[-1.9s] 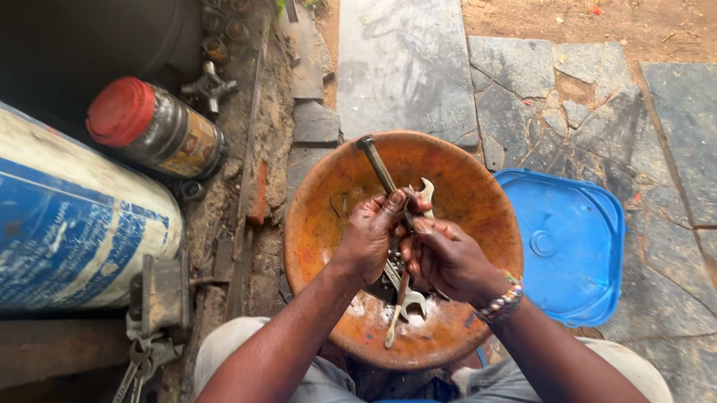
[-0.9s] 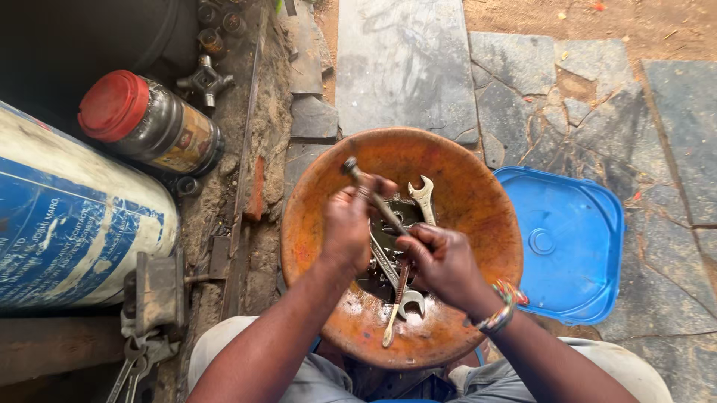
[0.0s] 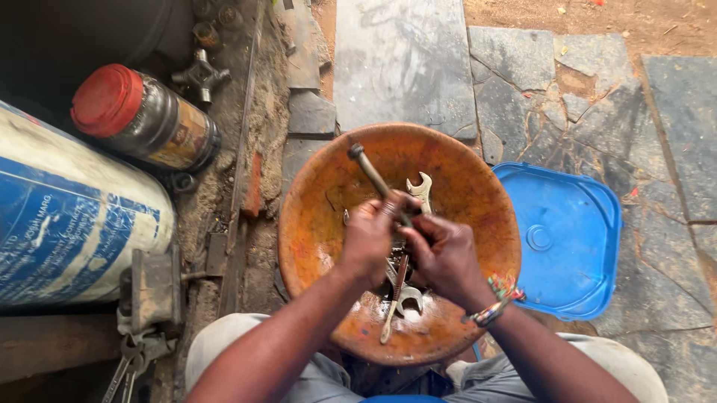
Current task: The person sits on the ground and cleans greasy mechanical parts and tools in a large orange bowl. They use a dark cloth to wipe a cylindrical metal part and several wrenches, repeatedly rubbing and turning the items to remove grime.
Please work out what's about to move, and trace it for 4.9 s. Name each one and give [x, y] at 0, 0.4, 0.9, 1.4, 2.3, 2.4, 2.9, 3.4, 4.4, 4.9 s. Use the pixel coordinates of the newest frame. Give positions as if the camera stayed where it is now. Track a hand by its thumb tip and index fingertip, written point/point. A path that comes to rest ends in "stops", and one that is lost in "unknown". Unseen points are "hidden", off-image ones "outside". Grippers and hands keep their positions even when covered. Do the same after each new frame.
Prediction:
long steel hex-head bolt: [384, 190] [383, 202] [392, 197] [389, 193] [412, 187] [409, 191] [369, 202] [356, 211] [372, 206] [381, 207]
dark scrap of cloth: hidden hidden hidden hidden hidden [383, 248] [386, 249] [390, 229] [400, 182] [385, 180]
left hand: [388, 192]/[402, 201] [382, 184]/[398, 193] [392, 187]/[407, 195] [390, 186]/[409, 194] [399, 235]/[384, 223] [394, 211]/[385, 211] [361, 185]/[364, 184] [344, 192]/[351, 186] [363, 192]/[373, 180] [382, 195]/[385, 184]
right hand: [404, 236]/[406, 239] [401, 242]/[405, 249] [410, 237]/[409, 240] [417, 234]/[406, 251] [438, 222]/[426, 229] [433, 225]/[423, 230] [431, 257]/[423, 239] [391, 242]/[380, 219] [403, 195]/[398, 183] [393, 179]/[386, 173]

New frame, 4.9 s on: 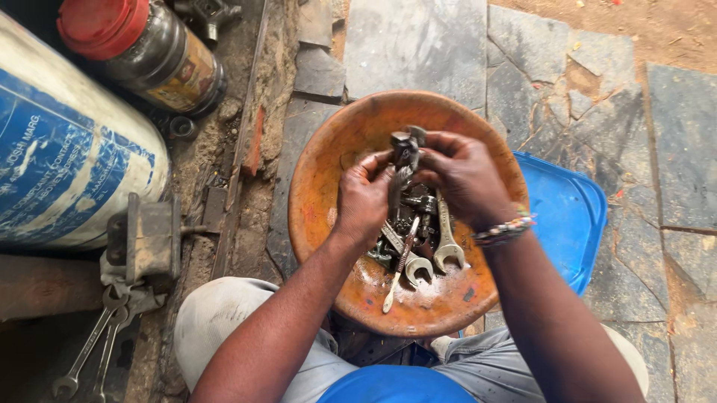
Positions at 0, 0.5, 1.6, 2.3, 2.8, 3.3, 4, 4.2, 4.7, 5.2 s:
long steel hex-head bolt: [397, 179] [428, 168] [449, 159] [426, 182] [423, 184] [414, 187] [392, 172] [391, 173] [397, 178] [409, 187]
dark scrap of cloth: [411, 151] [450, 133] [462, 149] [430, 203] [431, 208] [419, 211] [464, 184] [457, 192] [431, 196] [430, 221]
left hand: [397, 166]/[402, 155] [423, 184]/[424, 178] [421, 182]/[425, 195] [415, 169]/[428, 166] [412, 178]/[413, 170] [420, 190]/[415, 186] [382, 165]/[379, 160] [384, 164]/[379, 162] [387, 168]/[383, 165] [403, 179]/[411, 166]
right hand: [418, 151]/[409, 143] [430, 140]/[424, 138] [470, 116]/[458, 121] [410, 210]/[412, 228] [410, 216]/[415, 225] [405, 222]/[412, 224] [461, 183]/[451, 163] [469, 174]/[452, 168] [423, 197]/[416, 179] [428, 190]/[421, 221]

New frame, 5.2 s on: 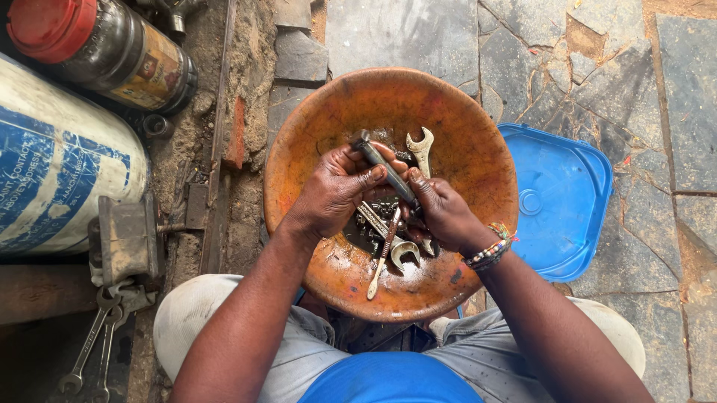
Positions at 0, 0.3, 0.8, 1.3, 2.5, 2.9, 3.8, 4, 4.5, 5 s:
long steel hex-head bolt: [391, 176] [369, 158] [353, 157] [351, 159] [343, 156] stops
dark scrap of cloth: [416, 209] [442, 174] [442, 162] [442, 150] stops
large open-ended wrench: [426, 185] [426, 185] [426, 185] [426, 185] [426, 185] [426, 185] [426, 185] [426, 185] [426, 185] [436, 169]
worn toothbrush: [385, 252] [385, 252] [385, 252] [385, 252] [385, 252] [374, 240] [368, 226] [361, 217] stops
left hand: [381, 169]/[389, 154] [355, 147]/[360, 142] [345, 144]/[341, 144] [343, 143]/[340, 144] [333, 141]/[332, 142] [338, 143]/[337, 142] [332, 141]/[330, 141] stops
right hand: [412, 177]/[407, 210] [427, 171]/[434, 178] [423, 199]/[431, 191] [387, 214]/[378, 200] [413, 197]/[411, 190] [403, 211]/[400, 189] [402, 199]/[405, 197] [410, 188]/[411, 185] [428, 177]/[431, 162] [439, 185]/[454, 162]

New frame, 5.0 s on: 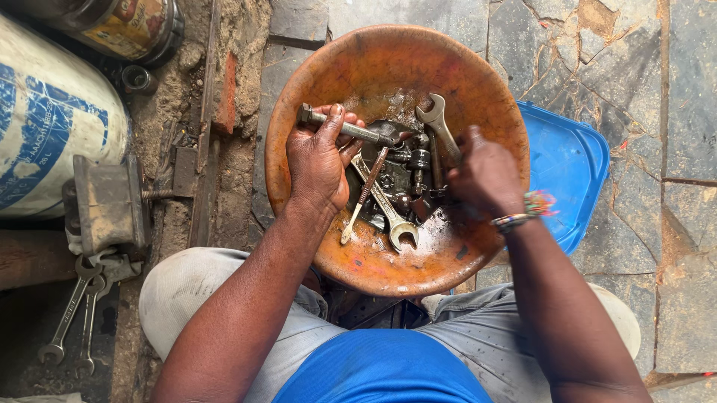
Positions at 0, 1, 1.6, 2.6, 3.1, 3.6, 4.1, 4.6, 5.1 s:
long steel hex-head bolt: [347, 129] [338, 126] [351, 132] [387, 151] [385, 149] [389, 149] [391, 148] [436, 154] [448, 172]
large open-ended wrench: [451, 148] [428, 149] [435, 166] stops
small metal nut: hidden hidden [451, 152] [441, 169] [439, 163] [442, 164] [443, 162] [387, 155] hidden
left hand: [336, 109]/[335, 110] [328, 110]/[325, 111] [341, 118]/[336, 117] [373, 140]/[371, 134] [373, 140]/[372, 133] [376, 141]/[379, 133] [381, 142]/[384, 133] [410, 160]/[424, 160] [414, 188]/[422, 182]
right hand: [446, 165]/[463, 141] [399, 151]/[386, 130] [451, 154]/[450, 146] [442, 181]/[443, 160] [441, 175]/[439, 154] [449, 161]/[434, 175] [446, 165]/[438, 159] [494, 133]/[476, 157] [492, 133]/[482, 156]

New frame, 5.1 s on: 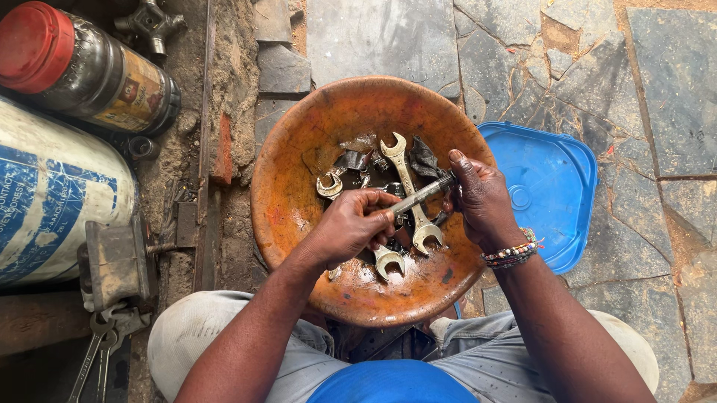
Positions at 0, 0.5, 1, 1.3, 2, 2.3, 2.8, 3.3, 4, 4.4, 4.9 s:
long steel hex-head bolt: [421, 196] [403, 190] [394, 199] [395, 190] [399, 187] [400, 193] [398, 197] [397, 199] [405, 192] [399, 205] [405, 197]
small metal nut: hidden hidden hidden [362, 162] [364, 162] [362, 167] [364, 168] [366, 169] [370, 170] [370, 174] [370, 178]
left hand: [390, 214]/[399, 207] [411, 223]/[419, 223] [371, 169]/[372, 165] [361, 167]/[365, 158] [360, 169]/[369, 150] [357, 162]/[361, 156] [365, 164]/[368, 162] [369, 174]/[376, 164] [359, 162]/[363, 164] [372, 182]/[379, 168] [379, 176]/[383, 164]
right hand: [456, 155]/[451, 177] [413, 197]/[394, 195] [394, 216]/[393, 202] [406, 199]/[400, 200] [415, 195]/[406, 210] [399, 208]/[402, 208] [397, 209]/[408, 196] [403, 203]/[396, 216] [410, 199]/[409, 198] [404, 203]/[399, 220] [409, 203]/[408, 207]

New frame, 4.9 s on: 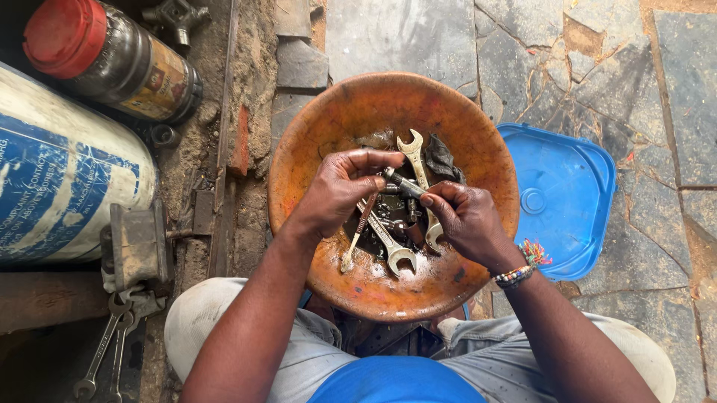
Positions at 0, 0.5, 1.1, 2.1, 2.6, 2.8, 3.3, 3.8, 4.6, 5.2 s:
small metal nut: [389, 172] [391, 172] [388, 175] [394, 188] [401, 193] [402, 193] [402, 193] [405, 193] [400, 183] [399, 193]
left hand: [398, 170]/[402, 159] [386, 167]/[384, 167] [384, 167]/[384, 163] [392, 182]/[392, 181] [397, 186]/[395, 184] [396, 184]/[392, 194] [400, 190]/[398, 186] [401, 191]/[395, 199] [412, 199]/[409, 180] [401, 206]/[404, 188]
right hand: [425, 200]/[423, 204] [424, 198]/[425, 202] [423, 200]/[425, 204] [425, 203]/[429, 201] [432, 204]/[436, 194] [432, 204]/[436, 194] [431, 206]/[437, 196] [429, 206]/[437, 195] [429, 201]/[430, 200] [430, 207]/[426, 214]

